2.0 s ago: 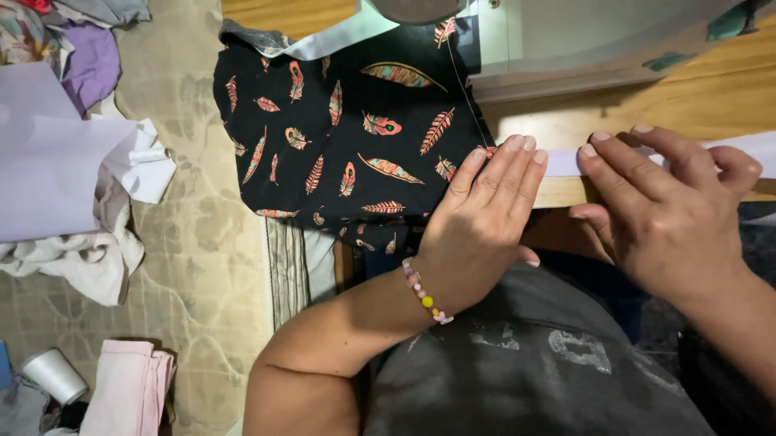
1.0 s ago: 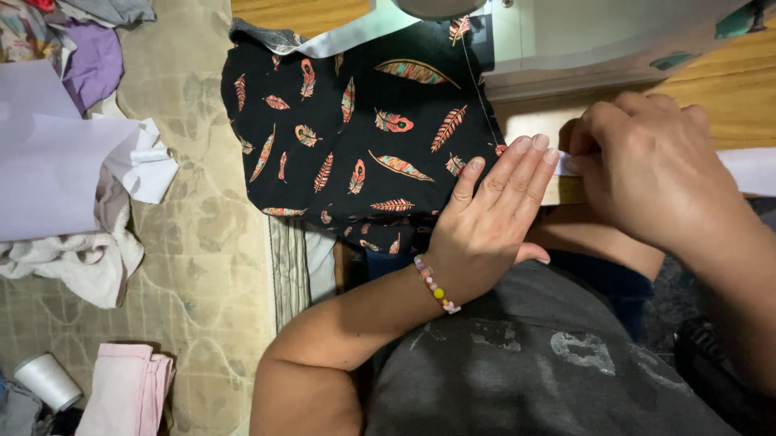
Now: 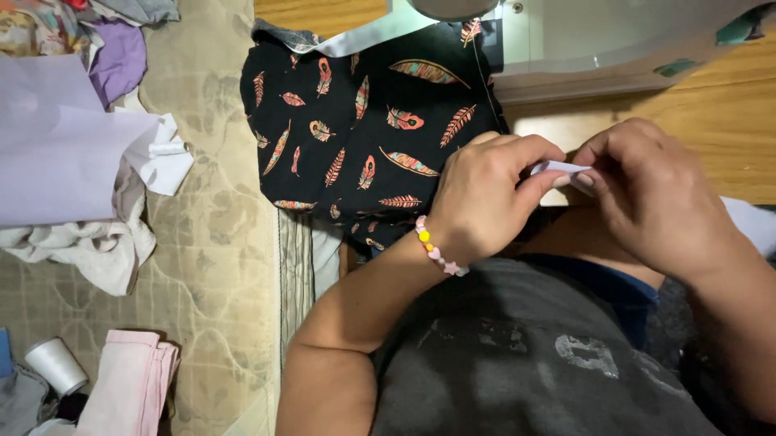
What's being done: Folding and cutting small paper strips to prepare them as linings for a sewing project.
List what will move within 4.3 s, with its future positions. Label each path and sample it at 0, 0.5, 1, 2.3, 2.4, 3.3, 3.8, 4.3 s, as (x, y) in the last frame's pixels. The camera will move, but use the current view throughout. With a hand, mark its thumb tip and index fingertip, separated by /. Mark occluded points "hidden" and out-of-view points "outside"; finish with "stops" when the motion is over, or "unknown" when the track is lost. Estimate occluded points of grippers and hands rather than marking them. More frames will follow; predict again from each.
lavender paper strip: (649, 194) (598, 187) (608, 220) (521, 128) (520, 134) (521, 152) (504, 148) (493, 153)
black feather-print fabric: (370, 128) (370, 128) (370, 128) (373, 134) (371, 138) (354, 165) stops
left hand: (567, 175)/(560, 168) (559, 161)/(559, 166) (554, 159)/(555, 164) (437, 1)/(416, 14) (435, 20)/(423, 26) (480, 90)/(477, 89) (473, 87)/(466, 75) (477, 85)/(470, 83)
right hand: (586, 173)/(587, 167) (566, 189)/(573, 170) (564, 181)/(566, 170) outside outside (522, 95)/(529, 92) (505, 98)/(509, 85) (489, 101)/(499, 81)

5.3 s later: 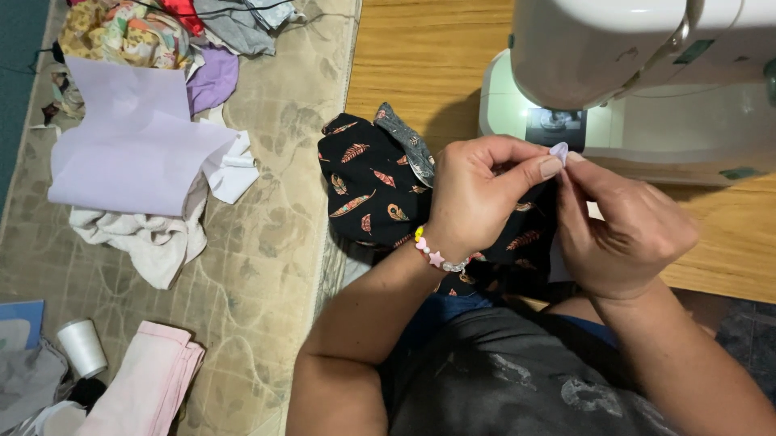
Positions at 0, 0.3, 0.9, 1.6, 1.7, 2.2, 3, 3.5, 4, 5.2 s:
lavender paper strip: (560, 224) (559, 151) (557, 146) (568, 188) (565, 181) (567, 180) (558, 186) (550, 176) (550, 183) (574, 185)
left hand: (557, 160)/(554, 156) (557, 162)/(554, 152) (558, 151)/(553, 148) (551, 137)/(550, 132) (548, 132)/(547, 131) (538, 131)/(532, 138) (529, 115)/(526, 123) (532, 119)/(524, 132) (526, 116)/(524, 120) (529, 120)/(525, 124)
right hand: (559, 159)/(571, 154) (562, 173)/(563, 155) (562, 181)/(555, 161) (553, 180)/(563, 151) (552, 178)/(562, 151) (550, 177)/(554, 148) (552, 185)/(551, 170) (552, 187)/(547, 167) (549, 183)/(569, 181) (547, 192)/(567, 191)

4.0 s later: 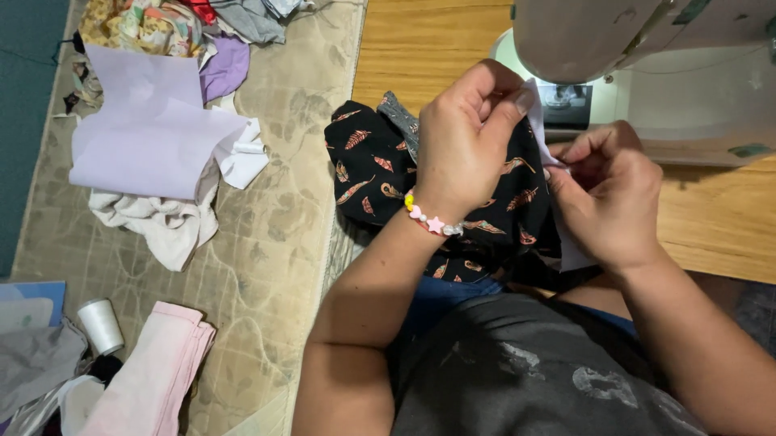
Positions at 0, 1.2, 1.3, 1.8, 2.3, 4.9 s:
lavender paper strip: (549, 161) (572, 161) (574, 161) (567, 159) (576, 188) (741, 330)
black feather-print fabric: (418, 188) (422, 190) (423, 191) (422, 189) (427, 186) (446, 251)
left hand: (527, 95)/(525, 99) (529, 98)/(526, 103) (531, 97)/(528, 101) (532, 95)/(531, 96) (546, 103)/(540, 108) (568, 217)/(516, 227)
right hand: (553, 167)/(572, 164) (550, 175)/(570, 174) (551, 174)/(571, 170) (549, 169)/(563, 170) (561, 210)/(586, 188) (622, 317)/(649, 263)

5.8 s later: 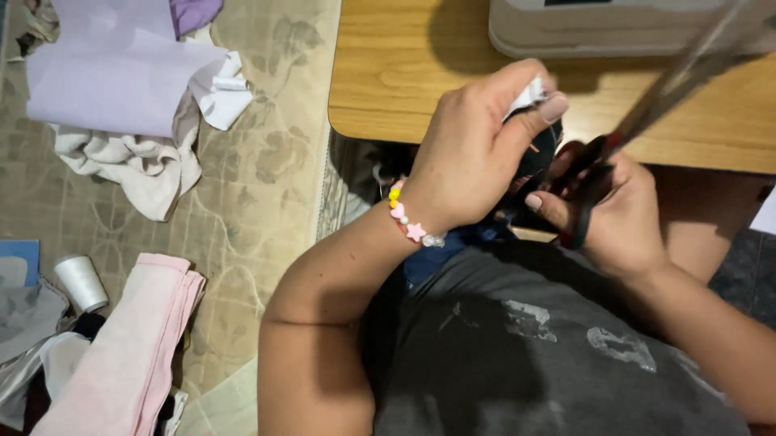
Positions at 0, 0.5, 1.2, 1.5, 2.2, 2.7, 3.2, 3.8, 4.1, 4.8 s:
black feather-print fabric: (521, 176) (541, 193) (496, 198) (498, 197) (526, 188) (528, 184) (524, 176) (532, 178) (533, 174) (532, 172)
black and red scissors: (615, 140) (711, 111) (641, 158) (638, 172) (625, 222) (633, 221) (642, 222) (635, 218) (643, 215) (656, 222)
left hand: (563, 97)/(537, 119) (535, 208)/(516, 153) (570, 184)/(560, 195) (573, 199)/(570, 197) (580, 197)/(572, 201) (572, 201)/(570, 196) (565, 193)/(566, 186) (570, 192)/(563, 188) (572, 194)/(570, 191) (572, 190)/(572, 182)
right hand: (528, 199)/(560, 180) (594, 191)/(615, 176) (579, 219)/(595, 201) (586, 234)/(607, 209) (628, 280)/(660, 235) (634, 269)/(681, 253) (642, 268)/(682, 257) (636, 263)/(682, 235) (638, 260)/(687, 241) (653, 263)/(693, 254)

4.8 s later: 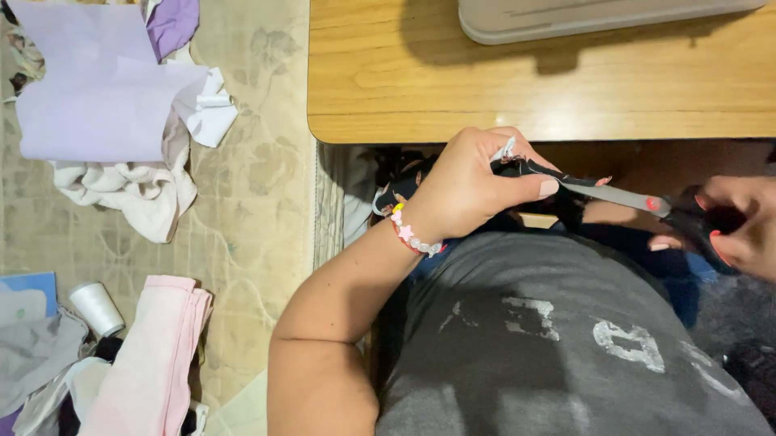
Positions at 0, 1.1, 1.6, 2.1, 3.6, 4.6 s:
black and red scissors: (654, 205) (633, 200) (640, 199) (652, 199) (641, 196) (636, 194)
right hand: (655, 248)/(696, 234) (632, 248)/(679, 219) (636, 245)/(685, 223) (651, 248)/(689, 227) (640, 240)/(696, 226) (637, 245)/(684, 220)

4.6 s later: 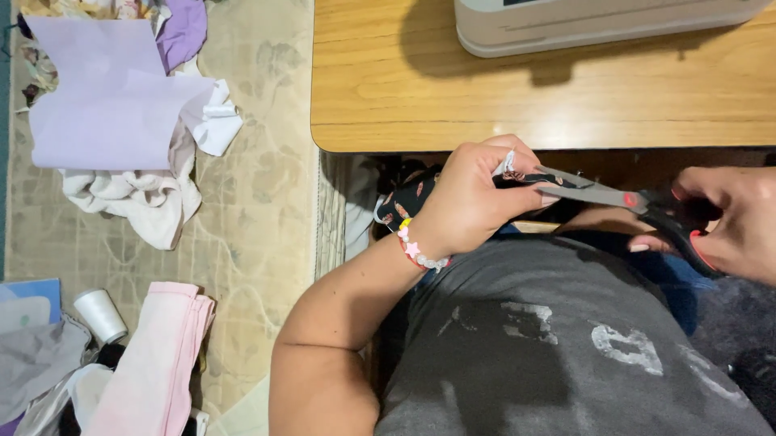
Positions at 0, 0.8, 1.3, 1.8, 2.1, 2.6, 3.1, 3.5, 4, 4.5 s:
black feather-print fabric: (512, 183) (513, 182) (514, 178) (514, 179) (514, 182) (512, 185) (411, 200) (409, 200) (480, 204) (464, 173)
black and red scissors: (630, 200) (636, 200) (647, 200) (642, 204) (633, 202) (633, 200) (623, 199) (617, 198) (685, 136) (596, 182)
left hand: (553, 196)/(544, 192) (558, 194)/(557, 184) (554, 192)/(545, 185) (547, 186)/(547, 177) (550, 188)/(547, 185) (552, 194)/(546, 192) (554, 201)/(546, 197) (559, 201)/(545, 203) (558, 196)/(560, 193) (384, 94)/(387, 88)
right hand: (632, 250)/(678, 225) (638, 247)/(691, 232) (646, 247)/(695, 235) (642, 254)/(702, 234) (633, 254)/(680, 229) (631, 244)/(698, 230) (623, 246)/(680, 220) (620, 247)/(671, 223) (601, 230)/(583, 195) (552, 244)/(558, 225)

